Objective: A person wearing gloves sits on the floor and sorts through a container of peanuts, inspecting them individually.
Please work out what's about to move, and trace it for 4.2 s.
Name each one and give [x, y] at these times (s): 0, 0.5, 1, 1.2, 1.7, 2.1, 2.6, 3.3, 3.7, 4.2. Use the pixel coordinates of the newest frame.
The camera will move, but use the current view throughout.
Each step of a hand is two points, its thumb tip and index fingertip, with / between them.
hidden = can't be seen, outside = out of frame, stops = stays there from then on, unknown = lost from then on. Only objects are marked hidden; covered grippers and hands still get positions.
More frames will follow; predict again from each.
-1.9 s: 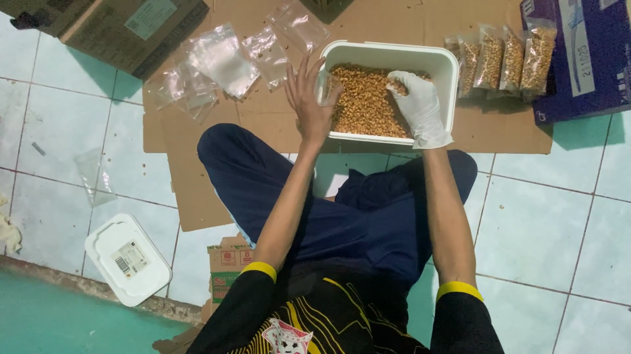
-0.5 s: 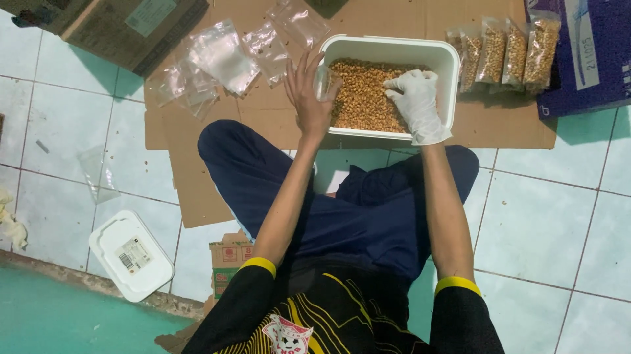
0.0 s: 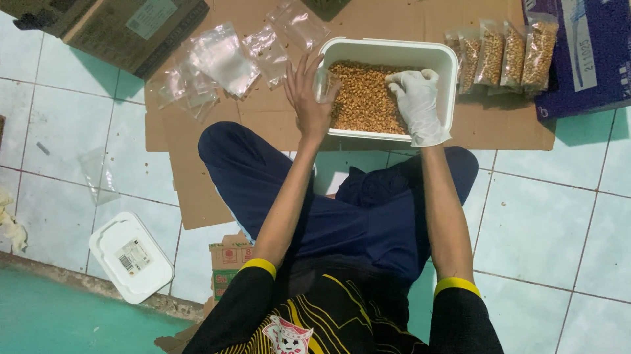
left hand: [344, 83]/[320, 58] [345, 83]/[320, 58] [344, 84]/[320, 58] [343, 83]/[319, 58] [344, 84]/[320, 58] [341, 85]/[320, 58] [332, 95]/[321, 58] [332, 93]/[321, 58] [343, 85]/[319, 59] [341, 85]/[317, 59]
right hand: [392, 87]/[387, 82] [385, 99]/[381, 90] [383, 97]/[384, 96] [384, 90]/[383, 85] [375, 76]/[371, 66] [340, 73]/[334, 62] [340, 77]/[331, 69] [331, 79]/[325, 59] [357, 115]/[357, 86] [390, 113]/[394, 96]

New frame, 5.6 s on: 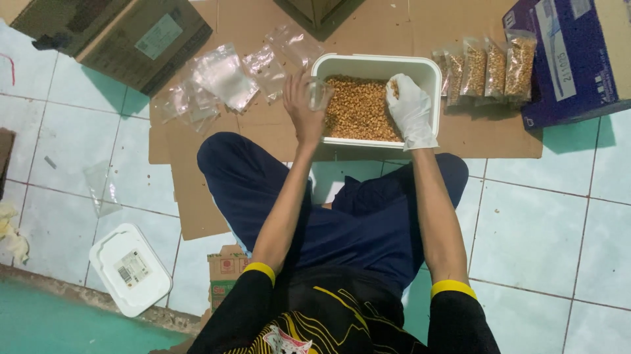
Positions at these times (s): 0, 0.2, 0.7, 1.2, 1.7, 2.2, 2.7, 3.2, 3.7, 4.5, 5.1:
right hand: [390, 89]/[393, 86] [394, 93]/[393, 87] [396, 104]/[386, 87] [395, 103]/[379, 83] [400, 95]/[388, 81] [383, 111]/[384, 100] [385, 99]/[386, 94] [378, 110]/[380, 101] [376, 102]/[380, 103] [370, 107]/[375, 102] [373, 89]/[381, 91]

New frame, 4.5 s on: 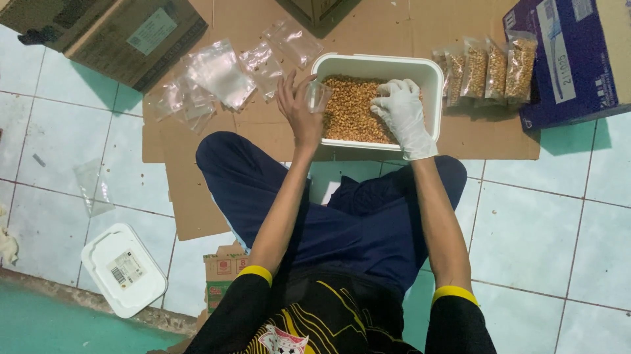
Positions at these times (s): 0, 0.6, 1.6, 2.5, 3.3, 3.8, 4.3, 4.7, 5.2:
right hand: [369, 109]/[373, 105] [372, 92]/[380, 94] [319, 82]/[321, 62] [341, 105]/[333, 82] [390, 115]/[381, 102] [391, 103]/[387, 96] [388, 106]/[385, 89] [389, 98]/[386, 92] [378, 117]/[376, 107]

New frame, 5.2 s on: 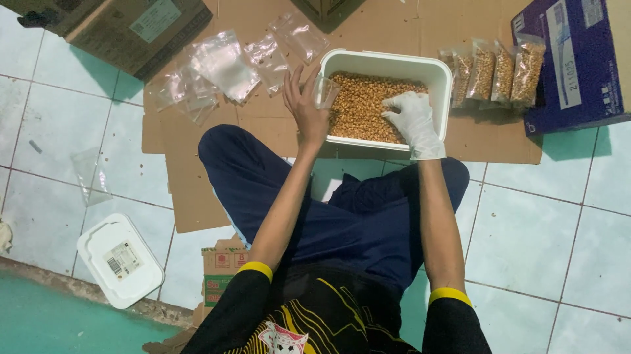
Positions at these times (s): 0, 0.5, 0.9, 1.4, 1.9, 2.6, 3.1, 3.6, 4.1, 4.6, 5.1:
right hand: [386, 116]/[384, 105] [395, 103]/[391, 97] [386, 108]/[380, 97] [382, 116]/[382, 113] [386, 105]/[387, 99] [356, 86]/[348, 74] [341, 86]/[338, 71] [419, 84]/[407, 90] [434, 86]/[410, 84] [384, 128]/[404, 98] [381, 132]/[392, 109]

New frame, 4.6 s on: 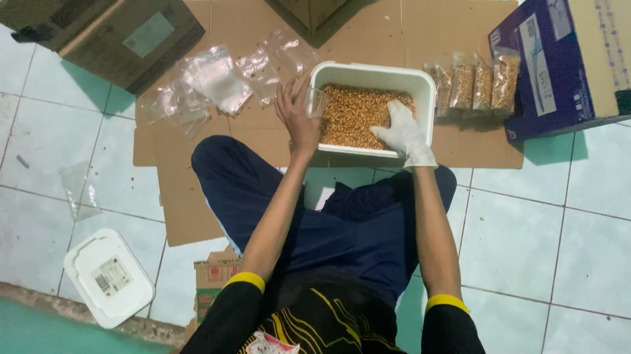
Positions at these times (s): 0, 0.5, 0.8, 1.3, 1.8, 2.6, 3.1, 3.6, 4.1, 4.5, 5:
right hand: [372, 134]/[390, 104] [369, 137]/[379, 115] [370, 139]/[374, 122] [385, 115]/[397, 94] [373, 129]/[384, 108] [376, 132]/[376, 119] [378, 124]/[381, 114] [384, 123]/[385, 97] [377, 128]/[374, 122] [376, 123]/[376, 120] [383, 115]/[383, 116]

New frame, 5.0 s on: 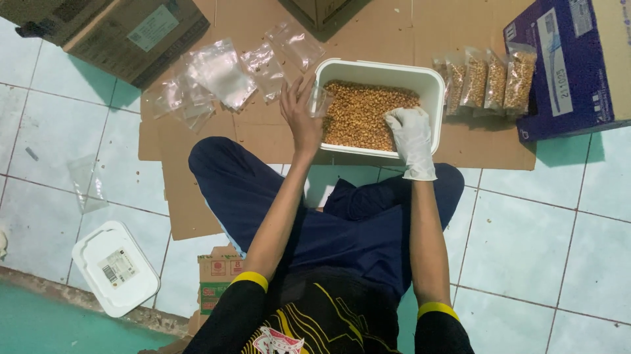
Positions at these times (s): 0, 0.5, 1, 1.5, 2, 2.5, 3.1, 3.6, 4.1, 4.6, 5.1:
small clear plastic bag: [320, 102] [320, 102] [319, 103] [322, 104] [324, 100] [324, 100] [324, 99] [325, 100] [315, 104] [284, 86] [307, 99]
left hand: [333, 101]/[315, 76] [334, 101]/[315, 75] [334, 100]/[316, 76] [341, 104]/[321, 76] [350, 109]/[322, 76] [337, 110]/[320, 76] [329, 104]/[322, 76] [340, 109]/[323, 77] [329, 99]/[319, 90] [307, 91]/[274, 56] [331, 95]/[307, 72]
right hand: [385, 116]/[385, 117] [385, 124]/[389, 112] [383, 125]/[385, 121] [380, 123]/[384, 120] [372, 103]/[372, 94] [331, 104]/[332, 93] [326, 105]/[327, 91] [343, 91]/[344, 81] [374, 133]/[380, 107] [384, 131]/[386, 110] [384, 120]/[386, 107]

